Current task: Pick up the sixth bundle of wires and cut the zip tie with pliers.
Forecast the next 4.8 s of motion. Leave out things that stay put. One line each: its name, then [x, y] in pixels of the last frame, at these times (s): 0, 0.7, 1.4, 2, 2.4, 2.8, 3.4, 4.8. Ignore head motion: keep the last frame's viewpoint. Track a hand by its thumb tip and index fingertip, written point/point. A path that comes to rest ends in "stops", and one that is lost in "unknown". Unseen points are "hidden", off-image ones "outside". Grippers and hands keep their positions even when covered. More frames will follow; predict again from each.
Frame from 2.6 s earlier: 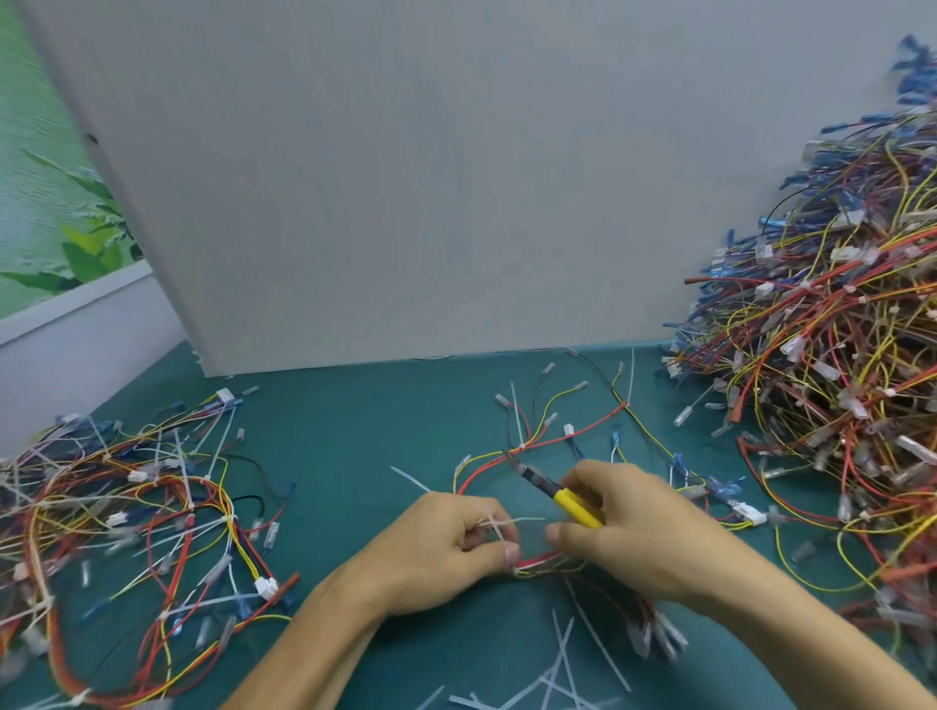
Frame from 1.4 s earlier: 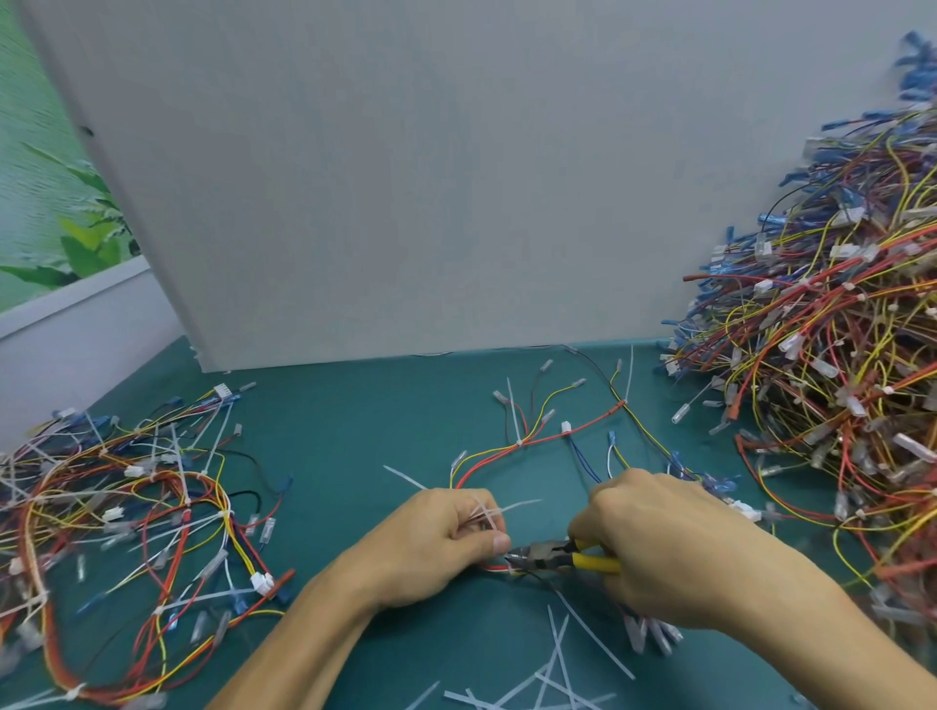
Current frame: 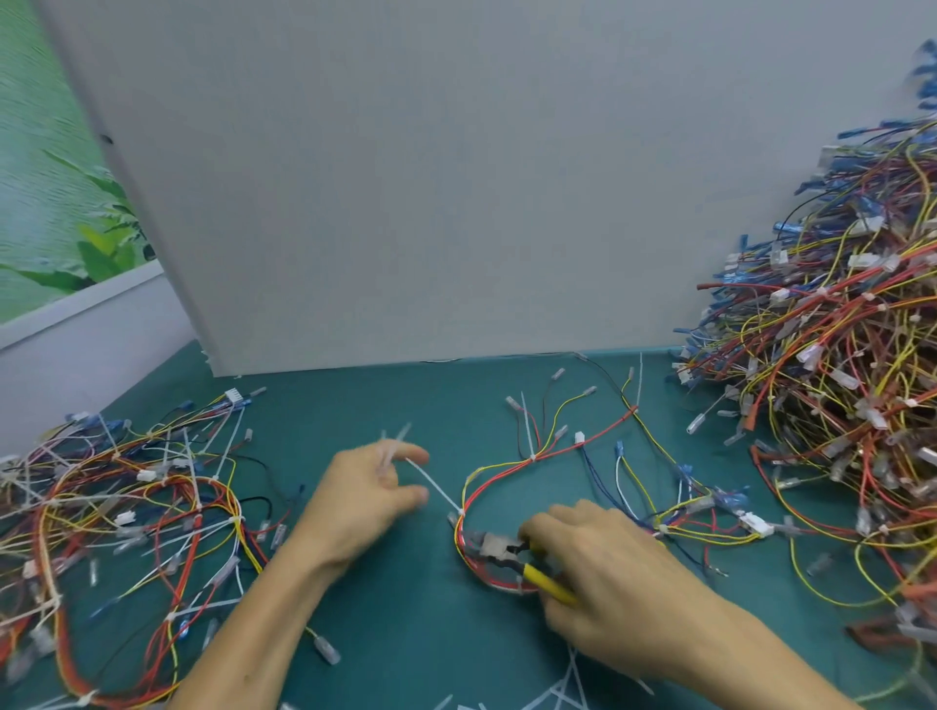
yellow-handled cutting pliers: [527, 568] [534, 570] [517, 579] [517, 584] [485, 630] [528, 584] [554, 532] [548, 540]
red and yellow wire bundle: [542, 520] [539, 548] [535, 550] [532, 551] [527, 573] [513, 587] stops
bunch of white zip tie offcuts: [392, 448] [440, 500] [438, 501] [439, 499] [415, 444] [460, 466] [468, 484] [467, 484]
left hand: [424, 489]/[426, 462] [479, 522]/[444, 541] [475, 520]/[447, 537] [476, 522]/[434, 540] [439, 454]/[454, 482] [491, 500]/[495, 462] [486, 482]/[466, 506] [485, 484]/[462, 508]
right hand: [541, 578]/[526, 547] [551, 578]/[560, 568] [536, 583]/[542, 576] [542, 593]/[541, 578] [512, 623]/[508, 601] [526, 575]/[537, 542] [577, 540]/[578, 528] [565, 534]/[562, 509]

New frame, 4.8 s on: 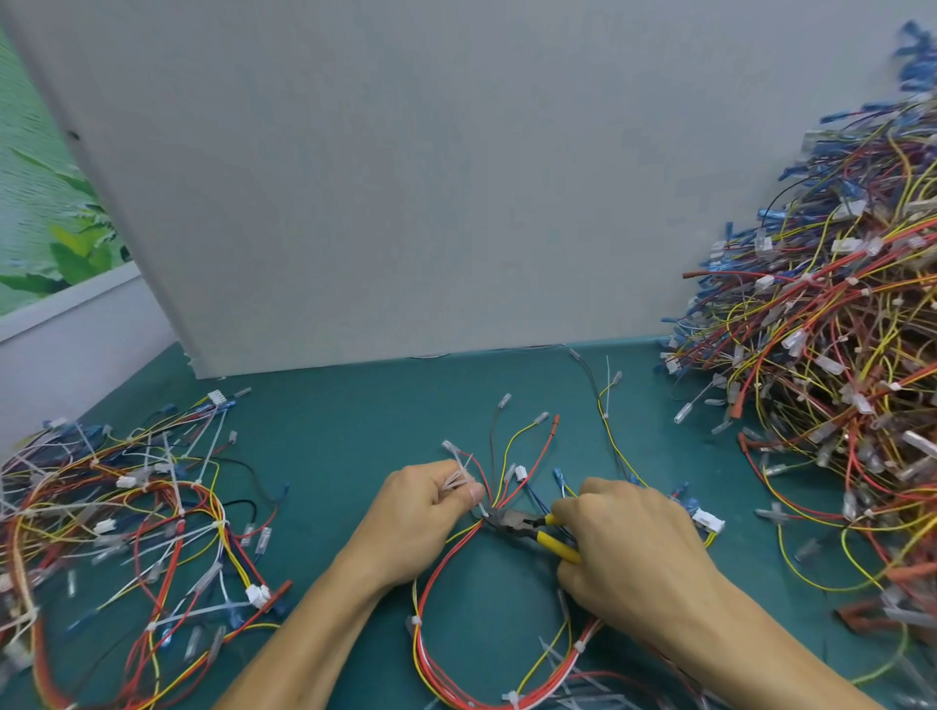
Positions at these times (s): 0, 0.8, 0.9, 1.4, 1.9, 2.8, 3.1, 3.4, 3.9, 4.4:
yellow-handled cutting pliers: [539, 534] [539, 537] [542, 530] [600, 412] [559, 471] [574, 494] [586, 523] [569, 540] stops
red and yellow wire bundle: [505, 586] [508, 586] [511, 585] [547, 564] [535, 562] [531, 589] [531, 594] stops
bunch of white zip tie offcuts: [457, 480] [458, 480] [452, 471] [499, 478] [387, 440] [478, 497] [475, 494] [477, 499] stops
left hand: [475, 480]/[452, 505] [476, 479]/[458, 505] [472, 474]/[450, 503] [501, 491]/[493, 531] [424, 450]/[432, 440] [511, 510]/[506, 525] [499, 505]/[494, 518] [503, 513]/[494, 527] stops
right hand: [556, 528]/[553, 502] [565, 535]/[560, 524] [565, 531]/[565, 522] [609, 429]/[628, 426] [577, 487]/[559, 473] [590, 514]/[566, 504] [605, 509]/[611, 516] [590, 516]/[589, 515] [592, 521]/[593, 521] [612, 535]/[601, 537]

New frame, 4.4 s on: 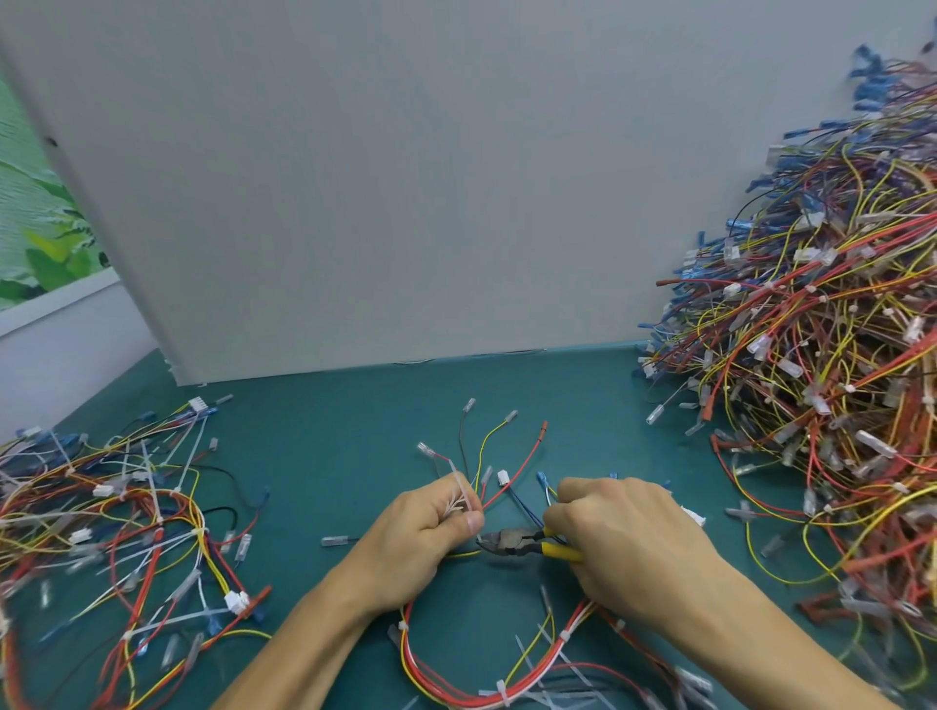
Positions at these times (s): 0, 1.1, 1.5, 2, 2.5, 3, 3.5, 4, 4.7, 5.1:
yellow-handled cutting pliers: [542, 546] [576, 480] [583, 467] [565, 517] [568, 531] [608, 475] [612, 465] [624, 490] [622, 481] [608, 493]
red and yellow wire bundle: [505, 600] [539, 486] [538, 476] [534, 467] [511, 535] [508, 516] [513, 499] [497, 489] [499, 498] [500, 500]
bunch of white zip tie offcuts: [458, 504] [471, 499] [547, 674] [564, 680] [517, 707] stops
left hand: [479, 516]/[470, 529] [466, 518]/[485, 540] [538, 692]/[539, 658] [573, 679]/[573, 646] [479, 506]/[435, 511] [442, 498]/[440, 504] [448, 502]/[454, 473] [421, 509]/[415, 471] [417, 495]/[430, 478] [433, 502]/[447, 476]
right hand: [585, 535]/[575, 538] [578, 483]/[592, 479] [588, 478]/[585, 472] [594, 528]/[576, 524] [589, 543]/[572, 536] [576, 476]/[611, 477] [565, 484]/[578, 462] [580, 507]/[579, 462] [590, 489]/[579, 452] [572, 501]/[562, 467]

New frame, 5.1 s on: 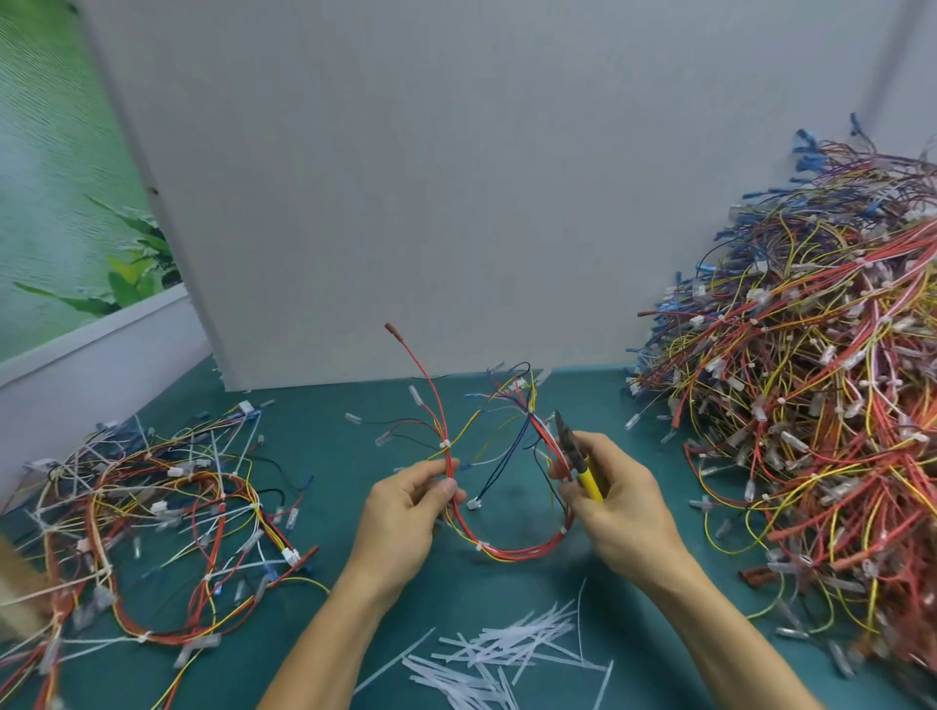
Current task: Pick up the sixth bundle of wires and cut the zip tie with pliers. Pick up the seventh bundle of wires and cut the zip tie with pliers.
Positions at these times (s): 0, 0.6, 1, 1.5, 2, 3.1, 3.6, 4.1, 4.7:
yellow-handled cutting pliers: [586, 474] [600, 492] [469, 446] [572, 416] [584, 447] hidden hidden hidden [541, 533]
red and yellow wire bundle: [502, 483] [500, 506] [487, 512] [489, 511] [492, 509] hidden hidden hidden hidden
left hand: [448, 482]/[460, 461] [428, 487]/[430, 462] [441, 481]/[442, 444] [422, 495]/[416, 473] [424, 495]/[413, 475] unknown
right hand: [559, 482]/[550, 453] [584, 490]/[607, 495] [462, 459]/[455, 454] [552, 427]/[546, 429] [574, 461]/[602, 459] unknown

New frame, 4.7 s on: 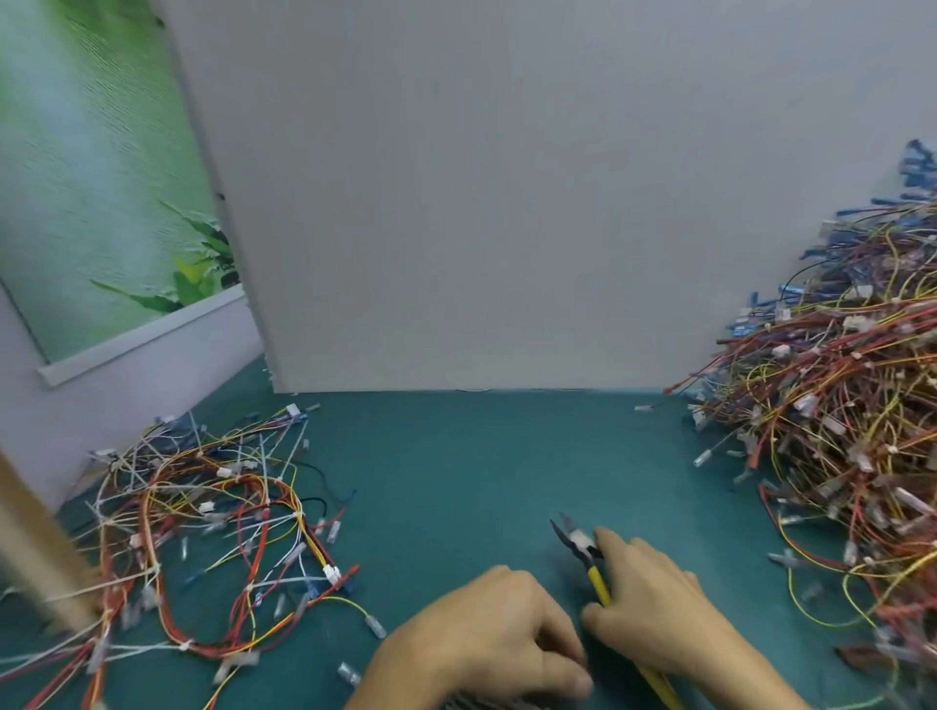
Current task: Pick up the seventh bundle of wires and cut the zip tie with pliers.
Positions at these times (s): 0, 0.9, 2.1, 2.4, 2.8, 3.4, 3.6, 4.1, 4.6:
yellow-handled cutting pliers: [596, 575] [590, 582] [614, 428] [652, 447] [683, 425] [689, 412] [729, 348] [742, 397] [642, 493]
red, yellow and white wire bundle: [256, 549] [276, 528] [495, 469] [528, 485] [521, 480] [534, 448] [550, 399] [574, 437] [525, 484]
tangle of looped wire bundles: [190, 542] [190, 542] [190, 542] [190, 542] [221, 508] [245, 516] [231, 513] [197, 522] [214, 516]
left hand: [585, 674]/[588, 659] [325, 479]/[317, 482] [506, 505]/[515, 478] [478, 533]/[478, 528] [341, 531]/[350, 528] [486, 543]/[479, 536] [417, 526]/[403, 521] [376, 538]/[314, 494] [406, 480]/[408, 482]
right hand: [589, 598]/[599, 569] [584, 594]/[598, 581] [618, 442]/[622, 435] [663, 470]/[666, 463] [686, 448]/[694, 445] [669, 412]/[671, 431] [710, 348]/[705, 371] [712, 399]/[723, 422] [637, 504]/[642, 509]

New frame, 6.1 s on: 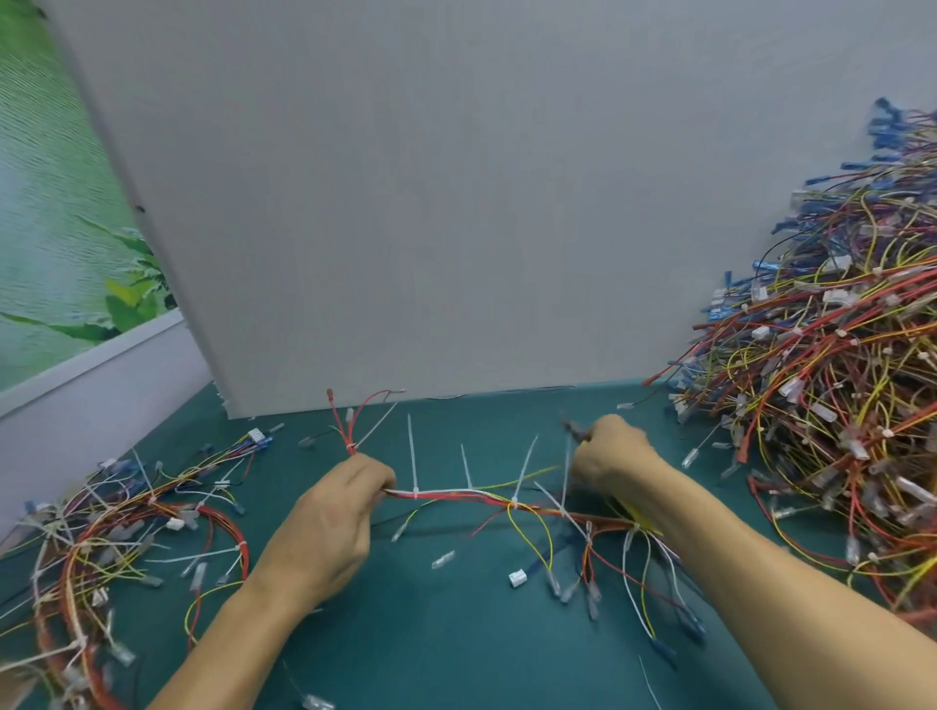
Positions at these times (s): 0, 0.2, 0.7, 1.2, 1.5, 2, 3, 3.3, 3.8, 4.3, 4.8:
yellow-handled cutting pliers: [589, 442] [628, 418] [638, 445] [637, 529] [640, 529] [670, 515] [639, 537] [646, 505] [656, 531] [673, 547] [677, 556]
red, yellow and white wire bundle: [505, 504] [500, 525] [506, 528] [496, 578] [498, 579] [498, 574] [481, 601] [479, 596] [518, 587] [482, 592] [487, 599]
left hand: [374, 493]/[385, 496] [367, 539]/[362, 541] [361, 485]/[324, 503] [360, 546]/[362, 510] [361, 528]/[362, 505] [366, 513]/[359, 502] [356, 505]/[369, 496] [349, 503]/[355, 487] [535, 505]/[542, 494] [615, 573]/[611, 548] [602, 535]/[602, 545]
right hand: [582, 459]/[587, 450] [629, 433]/[636, 432] [629, 466]/[635, 465] [648, 524]/[641, 532] [636, 523]/[638, 534] [647, 532]/[654, 526] [618, 552]/[638, 552] [616, 511]/[641, 515] [649, 580]/[662, 535] [685, 557]/[674, 543] [709, 569]/[680, 547]

